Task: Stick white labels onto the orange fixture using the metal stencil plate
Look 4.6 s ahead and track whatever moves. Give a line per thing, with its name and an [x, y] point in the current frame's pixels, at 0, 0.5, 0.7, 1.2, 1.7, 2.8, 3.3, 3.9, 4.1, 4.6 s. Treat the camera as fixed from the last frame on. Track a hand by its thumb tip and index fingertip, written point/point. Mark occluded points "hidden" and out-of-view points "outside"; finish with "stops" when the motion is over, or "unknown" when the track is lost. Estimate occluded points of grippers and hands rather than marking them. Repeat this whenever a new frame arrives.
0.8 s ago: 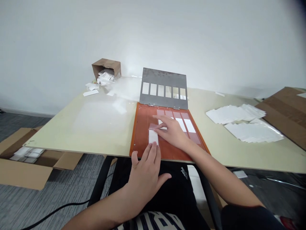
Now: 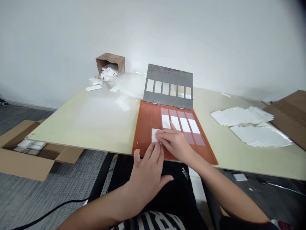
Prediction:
white label with clear film: [155, 135] [155, 136] [155, 136] [156, 136] [157, 136] [241, 127] hidden hidden hidden hidden
white label with clear film: [166, 121] [166, 121] [166, 121] [166, 121] [166, 121] [166, 121] [166, 121] [166, 124] [167, 128] [170, 139]
left hand: [172, 173]/[163, 148] [171, 174]/[162, 149] [171, 176]/[162, 149] [169, 174]/[162, 149] [163, 163]/[161, 148] [194, 154]/[194, 149] [179, 151]/[174, 141] [178, 158]/[172, 144] [175, 159]/[174, 150] [167, 160]/[173, 164]
right hand: [160, 137]/[155, 141] [160, 137]/[155, 141] [162, 139]/[155, 141] [168, 142]/[153, 138] [175, 141]/[161, 139] [241, 125]/[239, 123] [200, 118]/[193, 116] [174, 125]/[167, 127] [173, 130]/[169, 133] [176, 141]/[172, 145]

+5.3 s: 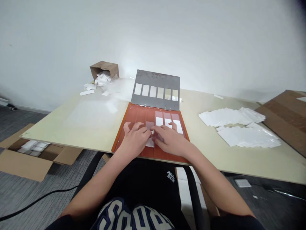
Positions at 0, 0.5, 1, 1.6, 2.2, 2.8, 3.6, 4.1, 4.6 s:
left hand: [143, 135]/[149, 138] [145, 134]/[149, 137] [156, 163]/[155, 151] [160, 166]/[153, 148] [159, 164]/[154, 149] [157, 165]/[154, 151] [158, 169]/[154, 151] [157, 168]/[153, 151] [157, 170]/[153, 153]
right hand: [156, 137]/[151, 134] [157, 135]/[150, 134] [153, 134]/[149, 135] [152, 134]/[149, 135] [152, 138]/[151, 142] [153, 131]/[151, 131] [153, 138]/[150, 144] [153, 140]/[149, 145] [156, 143]/[147, 146]

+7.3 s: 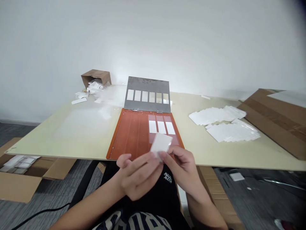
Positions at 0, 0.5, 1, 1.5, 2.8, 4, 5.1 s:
white label with clear film: [161, 144] [193, 127] hidden hidden hidden hidden hidden
white label with clear film: [153, 127] [153, 127] [153, 127] [153, 127] [153, 126] [152, 126] [154, 139]
left hand: [153, 166]/[161, 162] [160, 162]/[166, 152] [158, 159]/[158, 149] [160, 160]/[157, 144] [163, 149]/[155, 134] [167, 146]/[158, 132] [173, 174]/[160, 148]
right hand: [162, 154]/[161, 164] [194, 127]/[196, 135] [178, 118]/[177, 118] [153, 129]/[153, 125] [154, 125]/[155, 129] [155, 129]/[154, 126] [155, 139]/[156, 141]

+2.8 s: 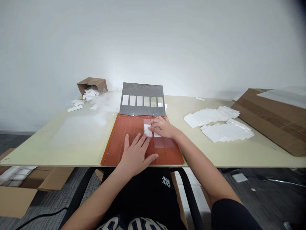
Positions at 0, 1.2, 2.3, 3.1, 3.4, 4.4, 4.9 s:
white label with clear film: [148, 130] [148, 130] [149, 144] stops
left hand: [157, 153]/[150, 138] [162, 149]/[153, 136] [168, 177]/[155, 152] stops
right hand: [149, 129]/[151, 133] [150, 133]/[149, 130] [150, 143]/[151, 145] [151, 133]/[149, 133] [150, 135]/[150, 136] [155, 142]/[153, 147] [155, 142]/[154, 148]

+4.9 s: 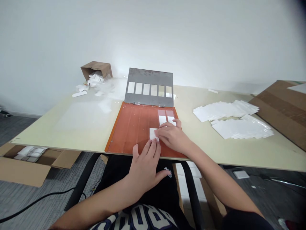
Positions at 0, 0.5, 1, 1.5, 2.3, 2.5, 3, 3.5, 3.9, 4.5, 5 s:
white label with clear film: [153, 134] [153, 134] [154, 135] [154, 135] [154, 135] [155, 135] [195, 114] hidden hidden hidden hidden
left hand: [170, 169]/[160, 144] [170, 169]/[160, 144] [169, 170]/[159, 145] [171, 172]/[159, 145] [168, 169]/[159, 146] [167, 169]/[159, 145] [168, 170]/[161, 144] [176, 163]/[168, 140] [176, 159]/[168, 139] [174, 152]/[165, 136] [177, 144]/[166, 127]
right hand: [160, 133]/[159, 140] [162, 134]/[158, 140] [162, 134]/[150, 139] [160, 129]/[155, 131] [155, 127]/[158, 132] [153, 131]/[157, 130] [192, 110]/[193, 106] [170, 116]/[167, 116] [165, 121]/[165, 122] [165, 124]/[165, 126] [167, 124]/[165, 127]

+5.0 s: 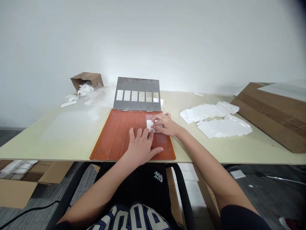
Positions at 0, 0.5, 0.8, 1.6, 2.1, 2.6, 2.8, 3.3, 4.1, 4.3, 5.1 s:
white label with clear film: [150, 126] [151, 125] [150, 126] [150, 126] [150, 126] [150, 126] [150, 126] [150, 125] [151, 140] stops
left hand: [162, 147]/[152, 132] [158, 145]/[150, 128] [162, 149]/[152, 134] [165, 146]/[153, 135] [167, 150]/[157, 134] [168, 148]/[157, 133] [168, 146]/[157, 133] [167, 145]/[157, 135] [169, 176]/[159, 151] stops
right hand: [154, 128]/[153, 131] [153, 132]/[154, 131] [153, 132]/[153, 131] [153, 125]/[154, 126] [154, 124]/[155, 127] [154, 125]/[155, 127] [153, 125]/[154, 125] [152, 125]/[150, 125] [154, 140]/[153, 140] [152, 133]/[152, 132] [155, 137]/[155, 139]

